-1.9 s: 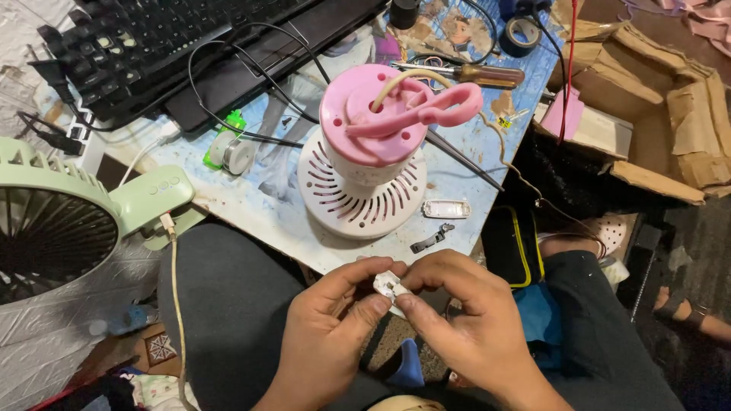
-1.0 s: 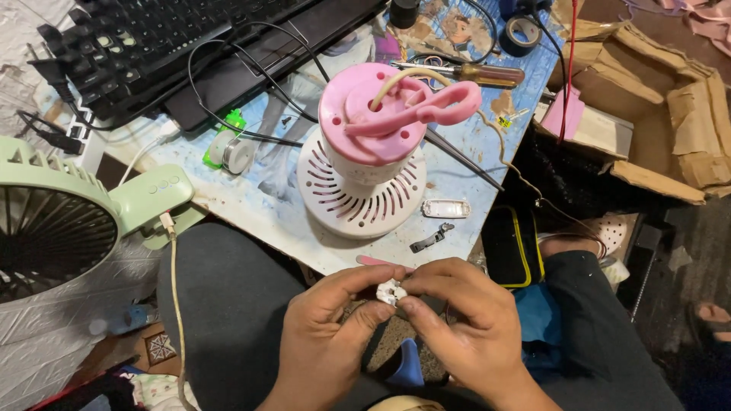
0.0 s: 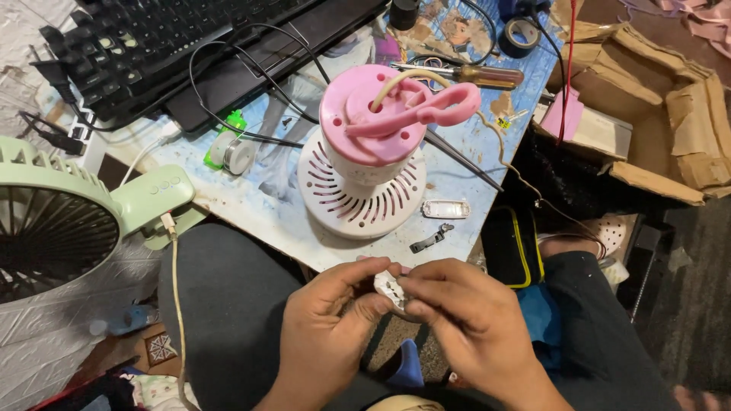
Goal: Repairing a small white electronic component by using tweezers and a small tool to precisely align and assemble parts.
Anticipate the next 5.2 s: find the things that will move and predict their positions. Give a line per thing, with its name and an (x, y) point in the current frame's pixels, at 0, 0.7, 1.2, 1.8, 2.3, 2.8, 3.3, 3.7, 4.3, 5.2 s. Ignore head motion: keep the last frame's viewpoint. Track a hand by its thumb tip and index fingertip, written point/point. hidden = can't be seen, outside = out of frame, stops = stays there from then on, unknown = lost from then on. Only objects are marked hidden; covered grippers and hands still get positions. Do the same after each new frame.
small white plastic switch housing: (391, 290) (395, 291) (403, 301) (405, 280) (411, 283) (412, 286) (397, 290) (405, 293) (404, 302) (403, 303)
left hand: (391, 294)/(388, 265) (395, 295)/(392, 268) (397, 305)/(402, 287) (393, 292)/(396, 275) (396, 290)/(401, 275) (397, 296)/(402, 278) (395, 301)/(396, 282) (407, 298)/(407, 290) (402, 311)/(384, 313) (411, 312)/(404, 298)
right hand: (412, 303)/(399, 285) (404, 313)/(407, 283) (417, 316)/(411, 286) (417, 284)/(408, 281) (414, 290)/(413, 276) (418, 293)/(412, 278) (417, 295)/(406, 277) (422, 300)/(417, 282) (424, 308)/(412, 285) (420, 305)/(409, 286)

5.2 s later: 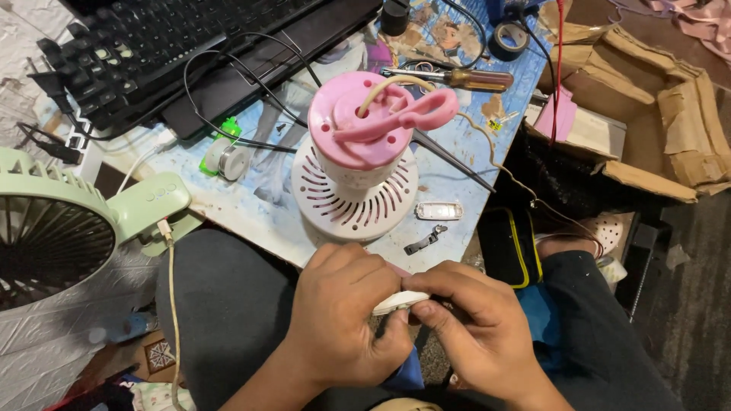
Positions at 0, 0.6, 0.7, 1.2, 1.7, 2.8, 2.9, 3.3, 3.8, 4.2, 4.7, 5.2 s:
small white plastic switch housing: (400, 301) (402, 301) (400, 301) (402, 301) (401, 303) (413, 296) (413, 297) (413, 303) (418, 290) (413, 291) (422, 299) (416, 281)
left hand: (408, 309)/(401, 296) (412, 311)/(403, 299) (407, 310)/(399, 301) (407, 307)/(399, 302) (408, 311)/(402, 295) (412, 310)/(407, 291) (411, 308)/(405, 291) (413, 315)/(400, 307) (424, 311)/(415, 278) (406, 308)/(395, 296) (414, 313)/(395, 310) (412, 300)/(419, 267)
right hand: (417, 303)/(407, 285) (419, 303)/(409, 285) (419, 305)/(406, 286) (421, 304)/(408, 285) (419, 307)/(406, 287) (429, 300)/(421, 284) (430, 299)/(422, 283) (432, 303)/(420, 287) (438, 290)/(427, 278) (430, 293)/(421, 278) (437, 302)/(437, 279) (432, 291)/(436, 264)

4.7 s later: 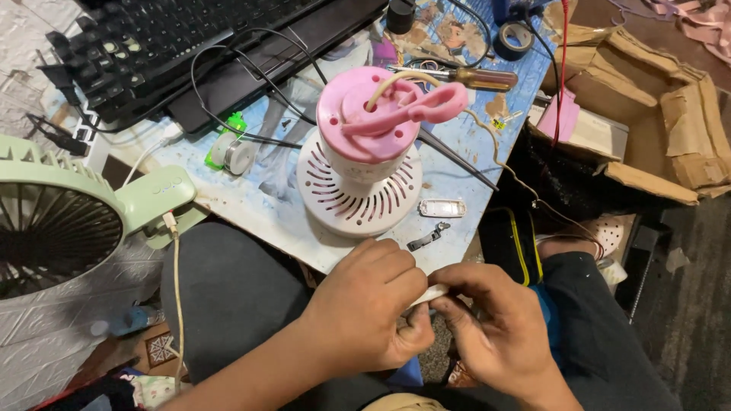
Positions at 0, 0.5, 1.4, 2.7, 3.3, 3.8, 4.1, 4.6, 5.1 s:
small white plastic switch housing: (426, 296) (420, 278) (411, 271) (417, 283) (416, 281) (421, 280) (416, 275) stops
left hand: (417, 309)/(399, 306) (416, 296)/(423, 264) (409, 287)/(416, 263) (413, 284)/(425, 264) (411, 293)/(424, 269) (423, 291)/(422, 262) (402, 279)/(409, 249) (395, 275)/(409, 260) (413, 291)/(416, 264)
right hand: (441, 299)/(441, 277) (436, 288)/(440, 262) (432, 275)/(428, 259) (437, 294)/(441, 266) (437, 287)/(436, 273) (443, 295)/(447, 281) (427, 299)/(436, 287) (435, 289)/(414, 276) (436, 281)/(437, 260)

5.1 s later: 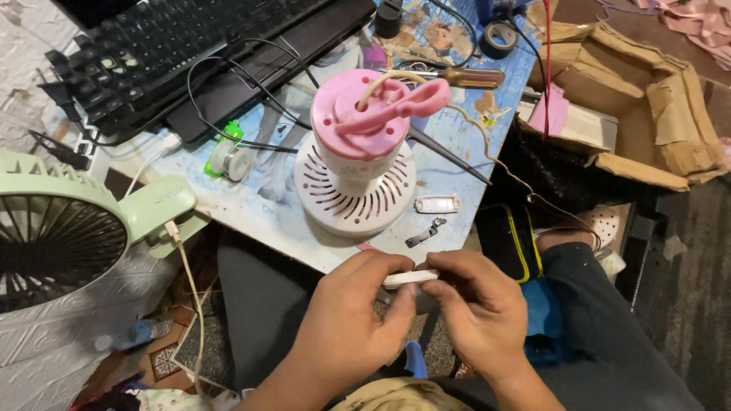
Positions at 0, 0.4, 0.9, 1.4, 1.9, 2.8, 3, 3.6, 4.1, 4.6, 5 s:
small white plastic switch housing: (410, 277) (418, 292) (412, 286) (407, 284) (417, 278) (414, 292) (420, 289) (397, 273) (395, 274) (398, 278) (401, 279)
pink tweezers: (367, 247) (367, 247) (367, 247) (367, 247) (367, 247) (367, 247) (367, 247) (367, 247) (439, 264) (523, 285) (490, 281)
left hand: (410, 290)/(412, 263) (420, 299)/(412, 297) (412, 300)/(407, 284) (413, 296)/(400, 287) (422, 293)/(415, 282) (419, 302)/(404, 306) (423, 302)/(415, 306) (394, 289)/(402, 254) (391, 288)/(400, 258) (402, 290)/(405, 263) (406, 293)/(404, 264)
right hand: (432, 279)/(433, 259) (437, 291)/(436, 279) (437, 286)/(438, 270) (426, 286)/(429, 272) (433, 275)/(435, 265) (437, 285)/(436, 277) (443, 286)/(442, 278) (420, 282)/(425, 261) (490, 273)/(467, 250) (456, 292)/(476, 288) (446, 306)/(459, 275)

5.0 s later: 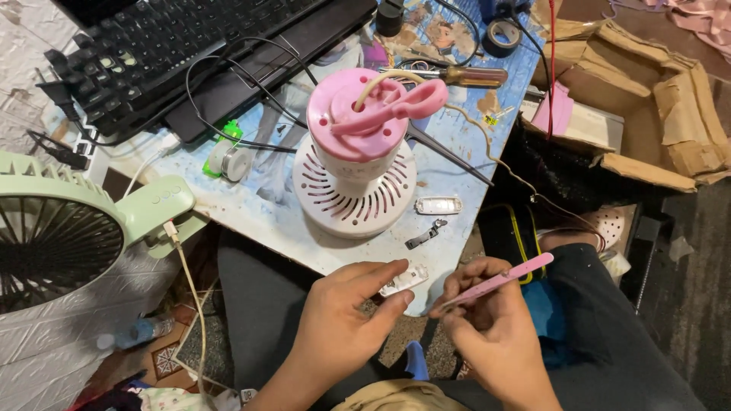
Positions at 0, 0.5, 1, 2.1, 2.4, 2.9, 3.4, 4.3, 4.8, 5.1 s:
pink tweezers: (493, 283) (494, 316) (492, 320) (492, 332) (494, 327) (489, 328) (493, 313) (490, 319) (495, 286) (496, 286)
right hand: (448, 307)/(462, 276) (440, 303)/(457, 297) (435, 299)/(454, 294) (441, 299)/(455, 302) (439, 299)/(451, 295) (438, 300)/(455, 295) (442, 291)/(453, 287) (436, 296)/(443, 298) (448, 273)/(444, 268) (435, 280)/(447, 273)

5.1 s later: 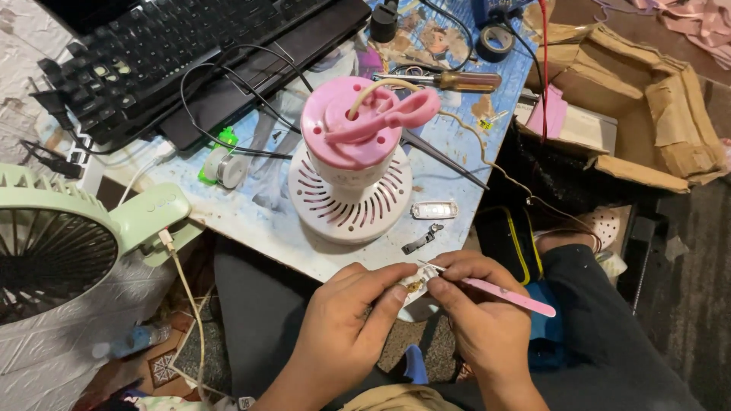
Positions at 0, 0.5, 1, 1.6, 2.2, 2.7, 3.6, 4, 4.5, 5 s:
pink tweezers: (493, 289) (500, 297) (499, 302) (501, 301) (498, 297) (499, 329) (480, 325) (485, 325) (481, 326) (486, 298)
left hand: (401, 290)/(414, 268) (395, 288)/(409, 269) (398, 288)/(407, 271) (379, 283)/(383, 263) (427, 320)/(405, 259) (410, 296)/(407, 259) (407, 299)/(408, 263) (410, 300)/(409, 266) stops
right hand: (434, 283)/(445, 275) (435, 283)/(451, 280) (435, 288)/(450, 287) (436, 283)/(451, 284) (438, 277)/(447, 280) (459, 318)/(468, 288) (431, 319)/(432, 300) (442, 317)/(438, 302) (432, 319)/(433, 299) (449, 297)/(444, 290)

